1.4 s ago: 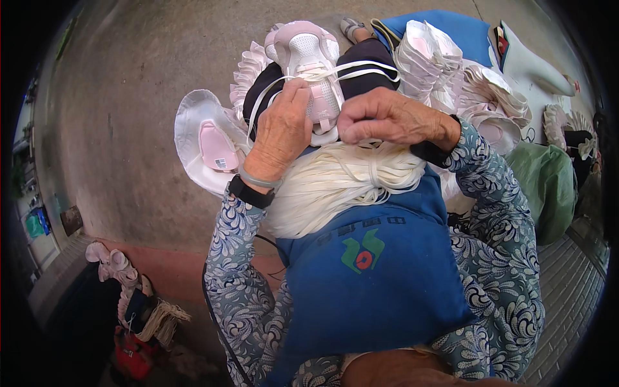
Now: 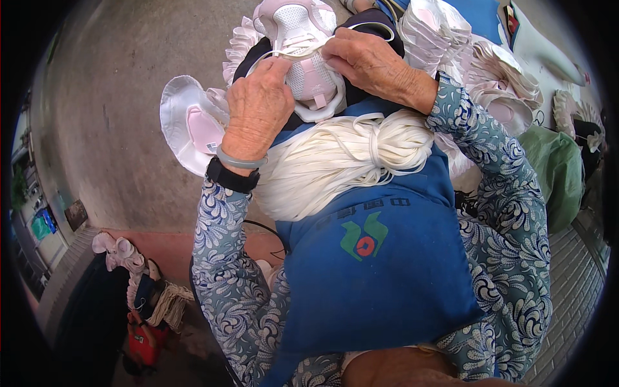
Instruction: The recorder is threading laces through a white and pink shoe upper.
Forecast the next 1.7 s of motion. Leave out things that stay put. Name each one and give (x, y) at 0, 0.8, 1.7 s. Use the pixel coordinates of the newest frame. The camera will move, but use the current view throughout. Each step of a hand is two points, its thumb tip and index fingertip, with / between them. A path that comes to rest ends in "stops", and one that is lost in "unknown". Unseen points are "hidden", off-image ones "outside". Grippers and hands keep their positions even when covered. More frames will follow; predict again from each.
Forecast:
left hand: (280, 82)/(286, 65) (315, 99)/(309, 96) (301, 68)/(299, 64)

